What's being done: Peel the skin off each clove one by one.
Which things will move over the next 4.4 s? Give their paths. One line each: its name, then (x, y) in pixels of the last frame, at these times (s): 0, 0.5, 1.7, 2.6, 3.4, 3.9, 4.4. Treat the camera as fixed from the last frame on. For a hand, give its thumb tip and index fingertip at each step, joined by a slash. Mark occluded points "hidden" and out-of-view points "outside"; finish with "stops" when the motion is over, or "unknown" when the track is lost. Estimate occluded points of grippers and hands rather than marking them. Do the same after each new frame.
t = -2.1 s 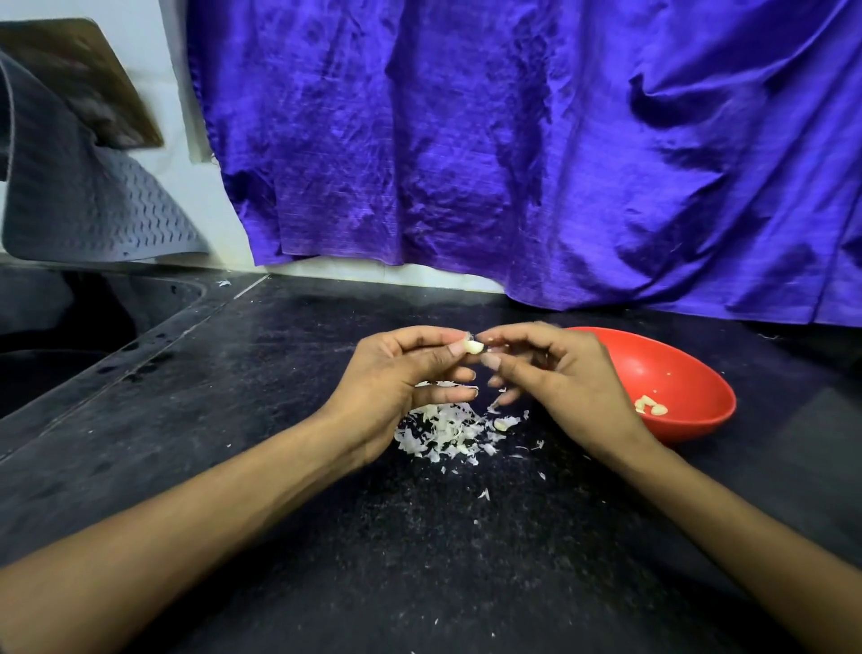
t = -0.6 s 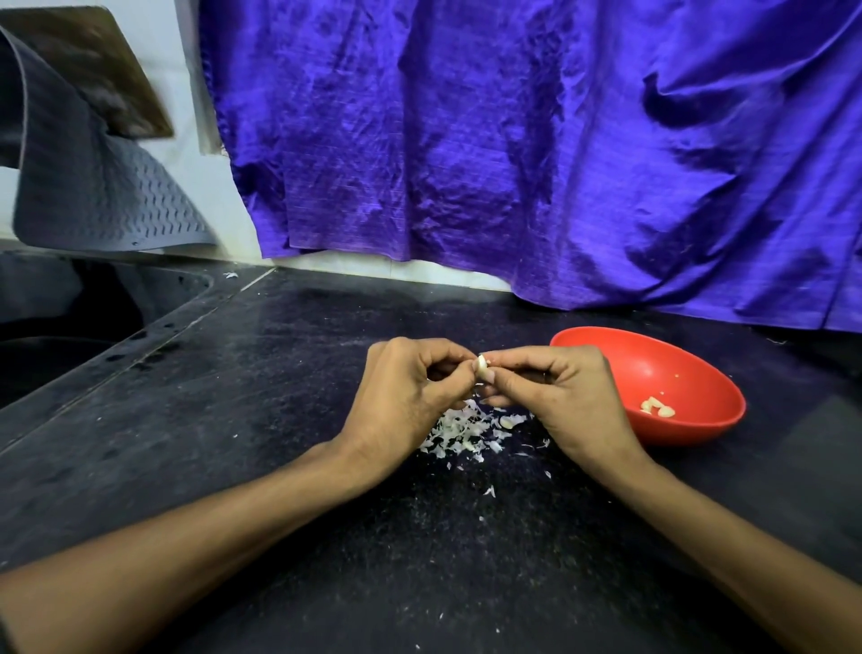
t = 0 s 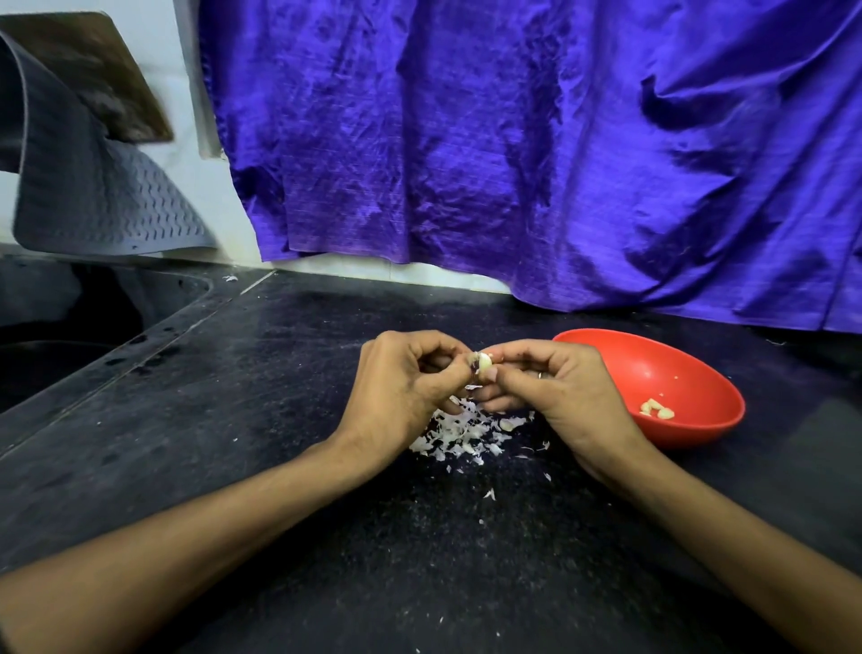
left hand: (468, 356)/(476, 365) (477, 363)/(475, 361) (493, 364)/(474, 352) (466, 362)/(472, 360) (476, 349)/(469, 349) (492, 375)/(496, 347) (482, 360)/(479, 367)
right hand: (485, 370)/(476, 360) (496, 360)/(490, 343) (495, 358)/(481, 350) (494, 364)/(476, 362) (498, 340)/(489, 354) (493, 347)/(477, 360) (495, 356)/(477, 351)

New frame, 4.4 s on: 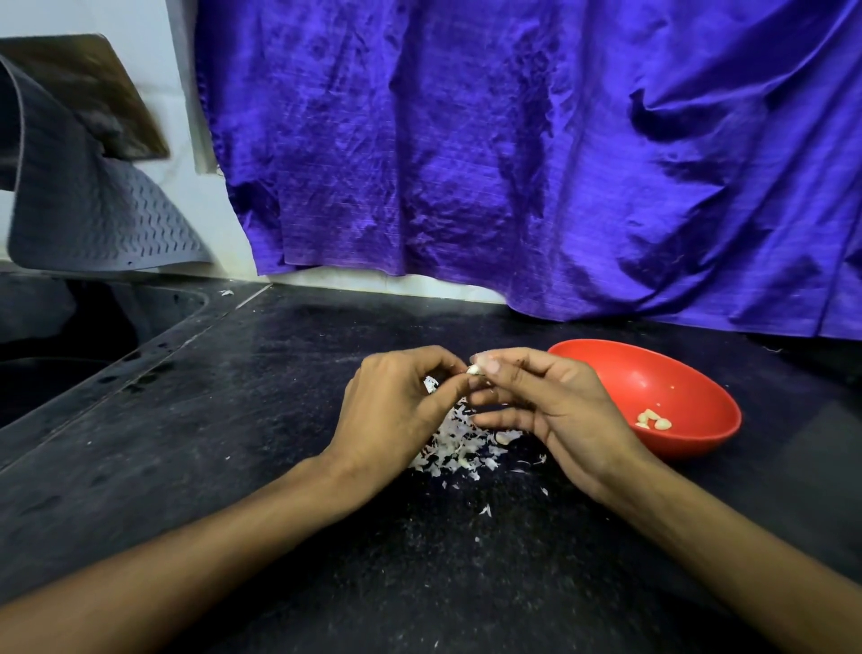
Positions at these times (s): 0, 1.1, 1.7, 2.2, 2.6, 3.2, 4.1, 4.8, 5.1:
garlic clove: (475, 369) (480, 375) (482, 365) (488, 356) (490, 361) (480, 368) (479, 375) (484, 373) (484, 370)
left hand: (476, 374)/(473, 380) (469, 370)/(480, 377) (464, 361)/(476, 373) (466, 362)/(467, 370) (447, 366)/(470, 343) (475, 373)/(470, 372) (469, 366)/(466, 380) (457, 377)/(463, 366) (470, 377)/(484, 370)
right hand: (488, 370)/(471, 364) (486, 374)/(486, 365) (496, 370)/(489, 360) (500, 362)/(492, 348) (497, 376)/(488, 349) (492, 383)/(482, 353) (482, 390)/(480, 351) (487, 379)/(490, 346) (495, 375)/(490, 350)

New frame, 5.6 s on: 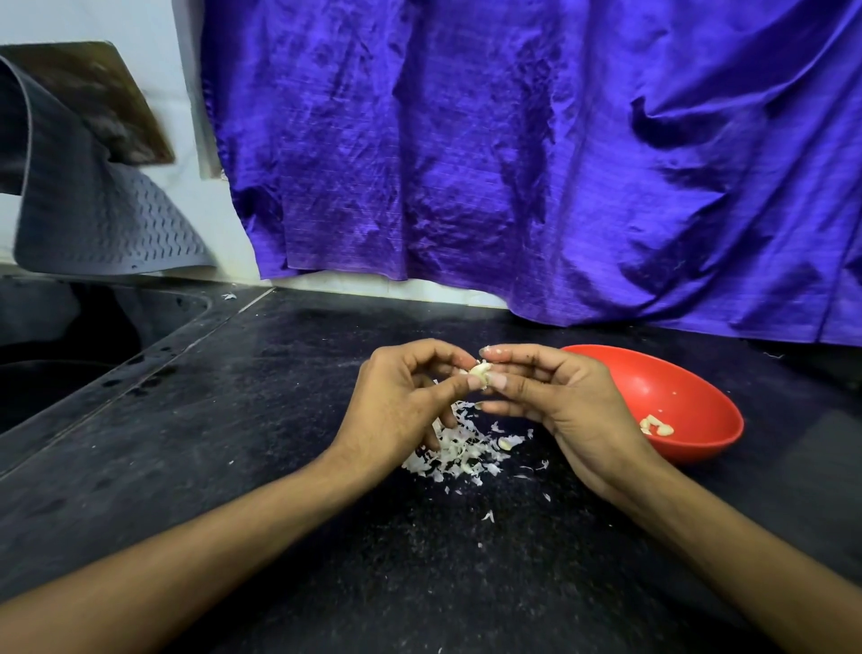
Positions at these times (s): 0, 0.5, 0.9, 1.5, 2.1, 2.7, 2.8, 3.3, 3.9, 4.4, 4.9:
garlic clove: (481, 373) (481, 373) (482, 380) (484, 373) (482, 382) (484, 364) (487, 364) (487, 368) (489, 368) (501, 362) (494, 371)
left hand: (479, 381)/(477, 370) (472, 374)/(483, 375) (472, 379)/(491, 387) (471, 376)/(482, 378) (471, 381)/(487, 387) (452, 361)/(465, 373) (453, 363)/(463, 372) (476, 382)/(466, 365) (478, 377)/(477, 370) (476, 383)/(467, 382) (462, 381)/(469, 365)
right hand: (497, 384)/(483, 357) (488, 390)/(480, 361) (482, 392)/(475, 362) (486, 379)/(476, 357) (485, 386)/(475, 366) (494, 375)/(474, 358) (495, 375)/(473, 358) (494, 375)/(471, 365) (494, 372)/(473, 366) (506, 350)/(479, 354) (498, 380)/(483, 357)

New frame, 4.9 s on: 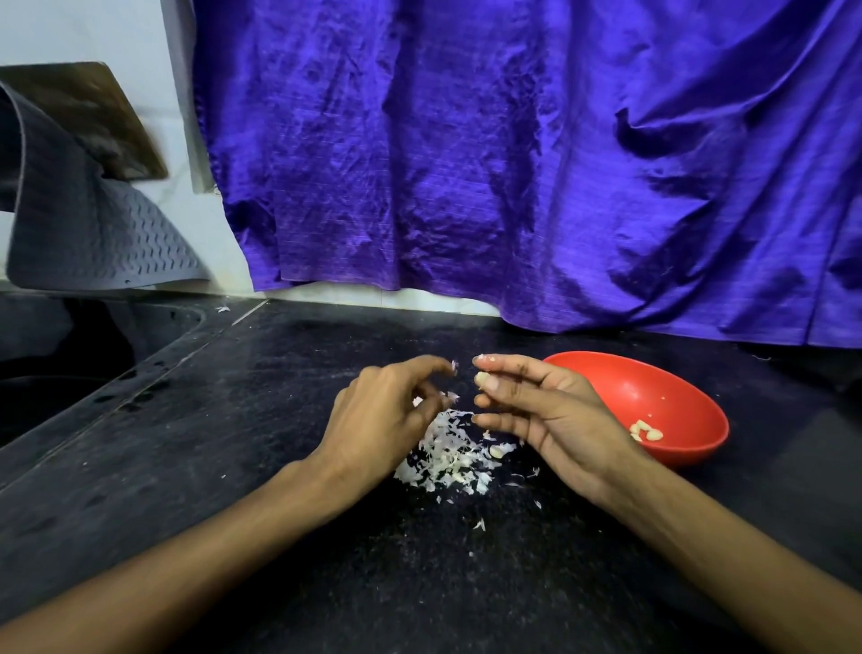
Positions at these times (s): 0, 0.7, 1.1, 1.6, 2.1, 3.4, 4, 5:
garlic clove: (482, 380) (478, 387) (475, 394) (479, 394) (468, 402) hidden hidden hidden
garlic clove: hidden hidden hidden hidden hidden (581, 386) (554, 389) (477, 400)
left hand: (453, 391)/(459, 375) (469, 387)/(431, 424) (460, 391)/(455, 384) (443, 386)/(447, 341) (468, 403)/(445, 375) (460, 404)/(524, 350) (440, 396)/(475, 386) (459, 387)/(469, 387)
right hand: (486, 390)/(472, 367) (483, 394)/(470, 377) (482, 402)/(467, 388) (474, 410)/(473, 373) (465, 410)/(461, 365) (578, 387)/(571, 376) (558, 388)/(539, 383) (480, 399)/(479, 396)

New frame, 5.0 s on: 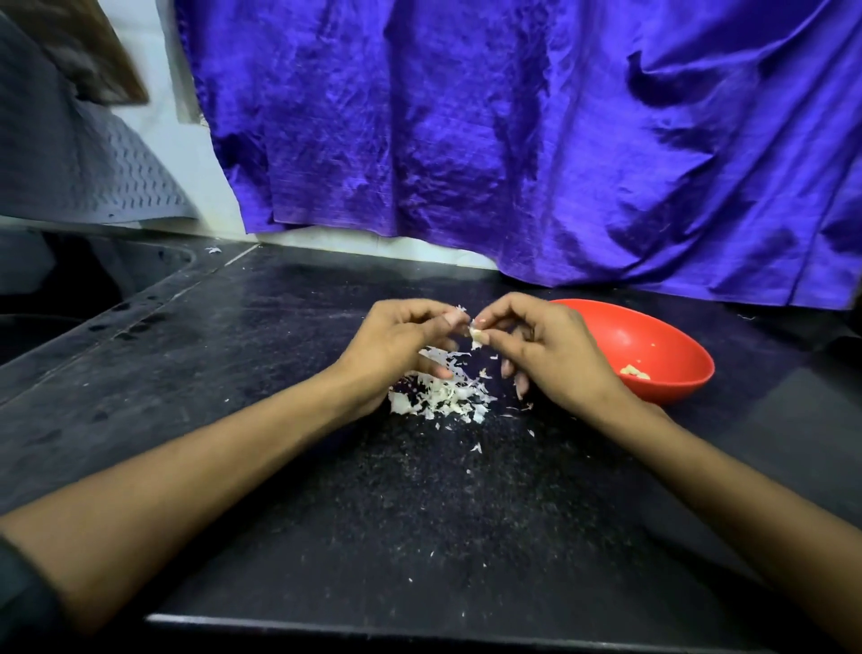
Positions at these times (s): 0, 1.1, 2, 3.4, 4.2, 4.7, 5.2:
garlic clove: (477, 334) (479, 337) (468, 338) (487, 328) (468, 326) (464, 316) (480, 327)
left hand: (459, 321)/(469, 322) (477, 341)/(476, 336) (461, 334)/(435, 305) (460, 328)/(481, 317) (473, 333)/(480, 318) (464, 318)/(472, 307) (471, 332)/(483, 320)
right hand: (479, 333)/(479, 329) (479, 342)/(473, 327) (479, 348)/(476, 344) (479, 340)/(479, 333) (493, 321)/(490, 325) (497, 321)/(510, 320) (481, 337)/(479, 311)

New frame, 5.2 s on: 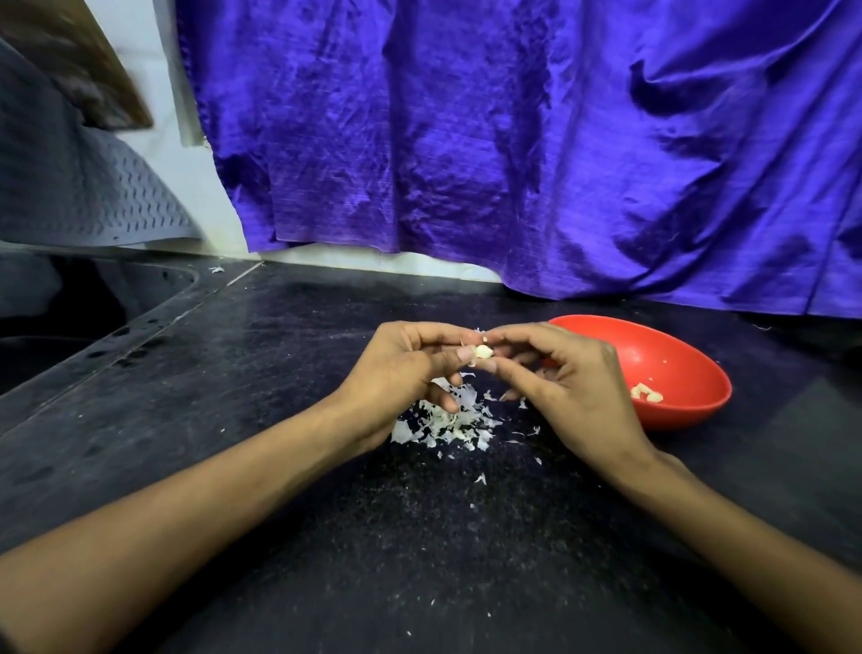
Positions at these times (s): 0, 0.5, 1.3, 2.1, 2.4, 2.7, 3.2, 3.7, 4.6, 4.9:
garlic clove: (483, 352) (494, 338) (496, 341) (493, 352) (486, 359) (485, 353) (503, 339) (493, 347) stops
left hand: (474, 356)/(486, 344) (463, 355)/(470, 335) (489, 350)/(488, 336) (485, 351)/(479, 345) (477, 349)/(473, 352) (470, 349)/(472, 347) (469, 340)/(459, 333) (477, 346)/(486, 344) (477, 361)/(485, 362) (473, 345)/(482, 355)
right hand: (484, 364)/(481, 335) (500, 342)/(491, 335) (504, 346)/(493, 346) (498, 358)/(471, 360) (489, 365)/(464, 368) (481, 359)/(461, 363) (502, 342)/(491, 338) (499, 349)/(481, 337) (491, 360)/(482, 348) (496, 356)/(480, 343)

